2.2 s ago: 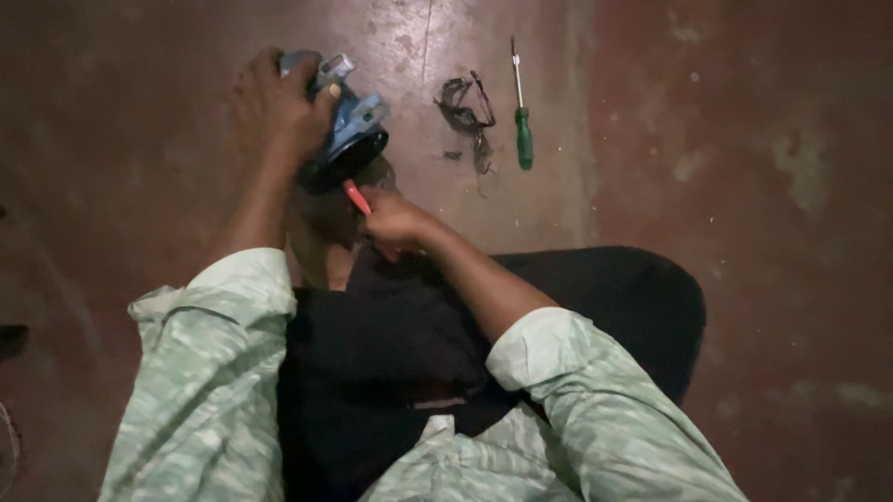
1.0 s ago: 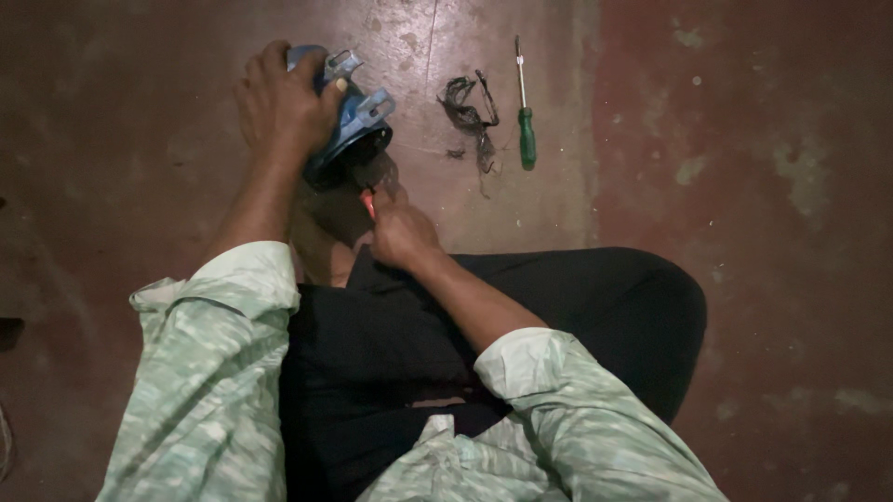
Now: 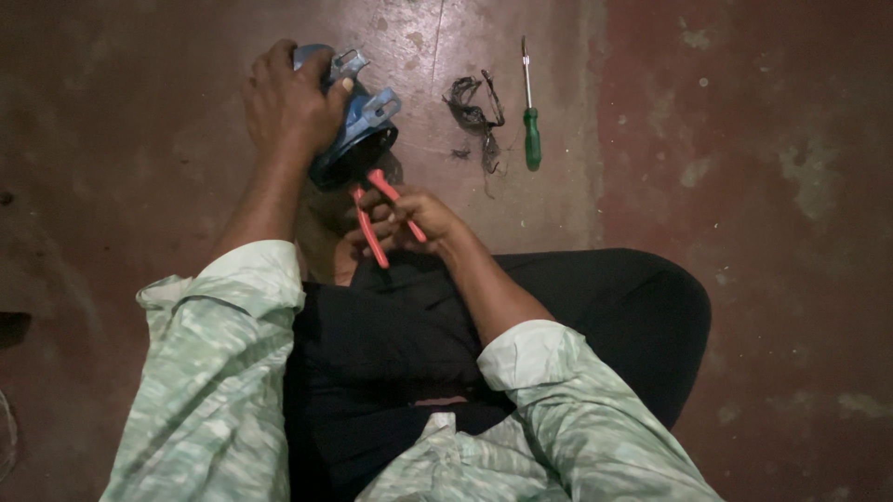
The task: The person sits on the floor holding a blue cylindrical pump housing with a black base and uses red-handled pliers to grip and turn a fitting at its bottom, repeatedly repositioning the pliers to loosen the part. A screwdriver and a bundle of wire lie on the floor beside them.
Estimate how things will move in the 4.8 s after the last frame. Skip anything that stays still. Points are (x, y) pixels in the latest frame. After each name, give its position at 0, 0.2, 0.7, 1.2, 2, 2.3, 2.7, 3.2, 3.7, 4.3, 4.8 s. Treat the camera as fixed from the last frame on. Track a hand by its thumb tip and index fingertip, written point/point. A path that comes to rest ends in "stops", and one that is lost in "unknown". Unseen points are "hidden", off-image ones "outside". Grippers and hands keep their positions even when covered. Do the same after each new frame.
red-handled pliers: (371, 198) (372, 199) (367, 194) (353, 191) (356, 197) (355, 196) (353, 193) (336, 180) (343, 179) (424, 209) (407, 197)
blue pump housing: (343, 116) (342, 116) (341, 115) (329, 109) (329, 114) (327, 113) (326, 113) (325, 114) (322, 113) (337, 112) (329, 112)
left hand: (348, 85)/(326, 55) (348, 86)/(326, 56) (347, 84)/(325, 53) (332, 83)/(310, 52) (330, 84)/(308, 52) (327, 85)/(306, 50) (327, 84)/(305, 53) (325, 80)/(303, 46) (319, 87)/(300, 56) (337, 81)/(317, 52) (329, 82)/(306, 52)
right hand: (390, 209)/(358, 200) (387, 206)/(356, 198) (375, 207)/(349, 195) (357, 234)/(364, 176) (366, 208)/(338, 189) (376, 206)/(332, 192) (369, 199)/(330, 187) (334, 210)/(335, 180) (349, 200)/(358, 166) (425, 239)/(437, 221) (427, 222)/(432, 208)

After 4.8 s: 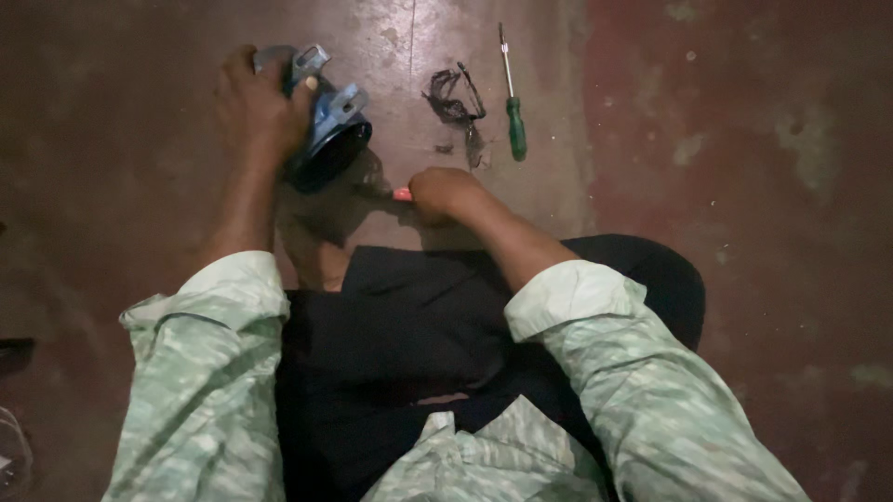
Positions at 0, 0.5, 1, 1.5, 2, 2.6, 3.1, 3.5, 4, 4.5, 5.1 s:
red-handled pliers: (400, 195) (395, 193) (399, 192) (364, 199) (327, 201) (325, 196) (326, 194) (333, 195) (317, 180) (381, 192) (387, 190)
left hand: (311, 85)/(285, 57) (305, 88)/(283, 59) (310, 88)/(286, 58) (302, 86)/(277, 56) (294, 90)/(268, 62) (293, 91)/(268, 62) (291, 91)/(267, 60) (300, 86)/(276, 57) (293, 83)/(259, 58) (321, 82)/(298, 59) (330, 78)/(306, 55)
right hand: (422, 219)/(427, 205) (418, 210)/(417, 200) (418, 207)/(419, 195) (376, 210)/(361, 209) (350, 217)/(316, 197) (347, 212)/(310, 197) (349, 204)/(309, 197) (333, 207)/(321, 198) (323, 210)/(320, 204) (402, 214)/(400, 213) (404, 208)/(381, 196)

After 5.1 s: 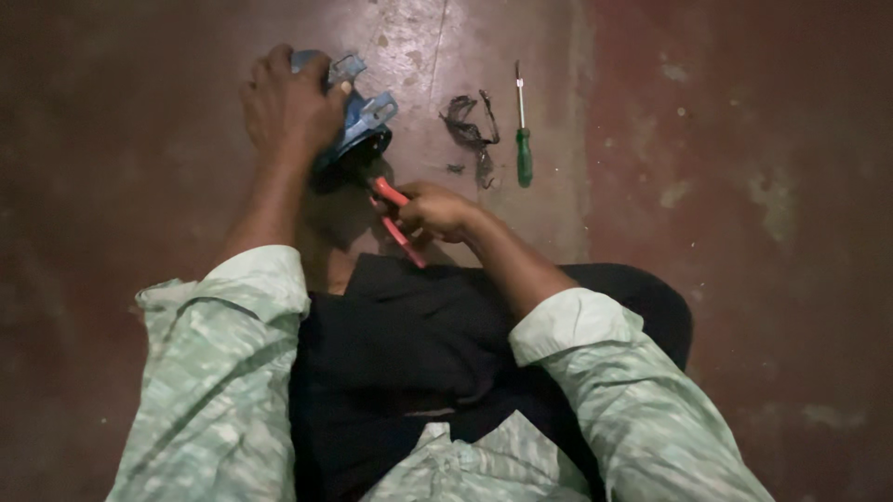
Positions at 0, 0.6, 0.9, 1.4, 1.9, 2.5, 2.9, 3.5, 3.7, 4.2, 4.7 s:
red-handled pliers: (386, 202) (376, 202) (387, 195) (384, 179) (385, 175) (390, 191) (391, 191) (394, 190) (379, 203) (364, 210) (342, 210)
right hand: (402, 222)/(380, 208) (379, 214)/(374, 219) (399, 219)/(394, 218) (387, 198)/(397, 166) (390, 215)/(400, 181) (399, 214)/(394, 186) (404, 226)/(399, 192) (411, 214)/(390, 203) (414, 214)/(372, 209) (366, 219)/(347, 211) (330, 232)/(328, 206)

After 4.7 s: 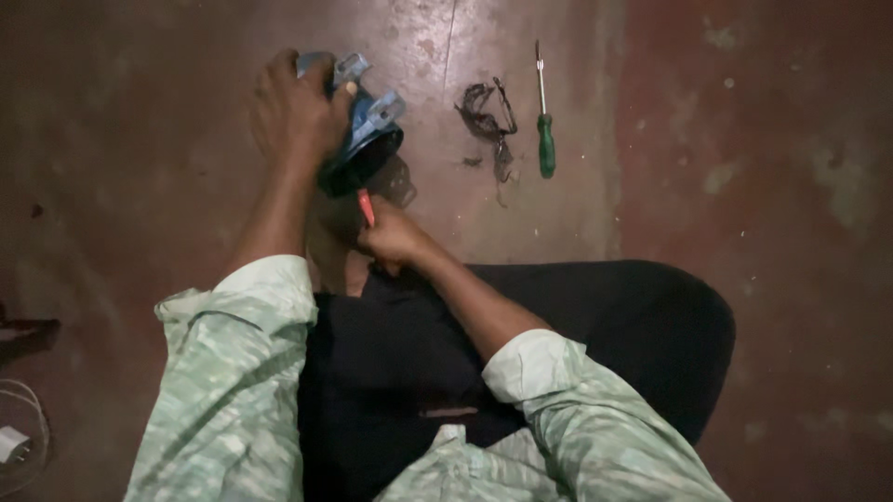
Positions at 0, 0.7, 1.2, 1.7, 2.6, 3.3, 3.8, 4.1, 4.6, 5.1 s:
red-handled pliers: (366, 206) (378, 219) (376, 214) (400, 202) (399, 194) (416, 203) (375, 208) (376, 204) (365, 208) (359, 198)
right hand: (354, 228)/(352, 203) (394, 229)/(366, 218) (373, 230)/(367, 223) (410, 232)/(404, 222) (398, 209)/(409, 196) (424, 231)/(415, 219) (393, 214)/(353, 204) (398, 209)/(354, 200) (361, 228)/(363, 201) (356, 220)/(359, 191)

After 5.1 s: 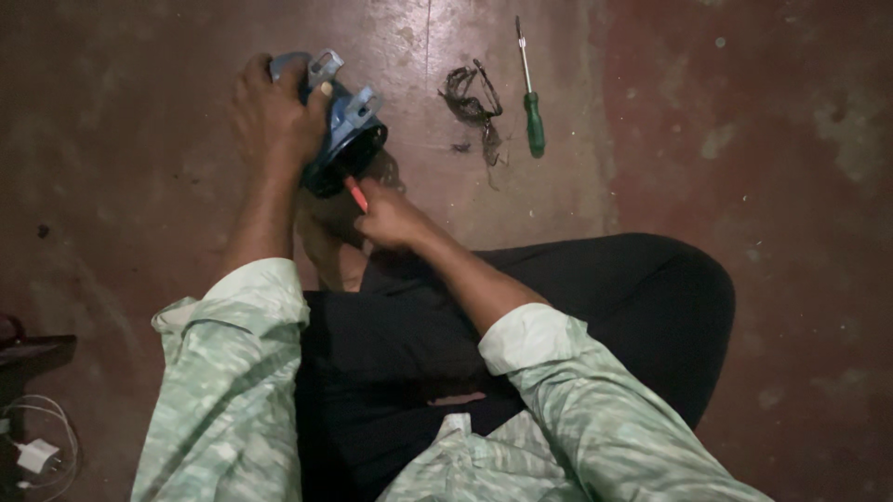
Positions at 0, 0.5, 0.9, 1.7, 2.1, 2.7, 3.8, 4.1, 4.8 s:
red-handled pliers: (356, 194) (364, 203) (356, 195) (340, 186) (378, 219) (377, 206) (358, 204) (348, 201) (367, 215)
right hand: (355, 216)/(356, 187) (376, 213)/(344, 198) (367, 195)/(336, 191) (349, 220)/(334, 180) (378, 226)/(362, 211) (391, 217)/(363, 205) (364, 230)/(360, 197) (352, 226)/(344, 194) (373, 217)/(344, 209)

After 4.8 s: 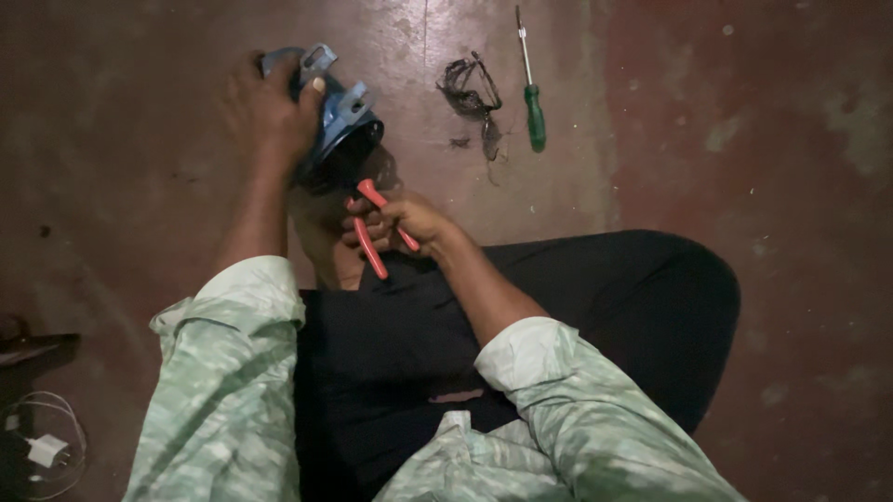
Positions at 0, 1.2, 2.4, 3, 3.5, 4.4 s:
red-handled pliers: (367, 211) (347, 195) (349, 191) (333, 176) (334, 174) (371, 188)
left hand: (319, 86)/(294, 58) (315, 84)/(293, 60) (308, 85)/(283, 59) (308, 83)/(283, 56) (310, 72)/(284, 34) (319, 83)/(294, 55)
right hand: (374, 213)/(344, 204) (346, 217)/(348, 204) (356, 189)/(337, 178) (335, 196)/(340, 194) (325, 196)/(326, 172) (381, 193)/(354, 191)

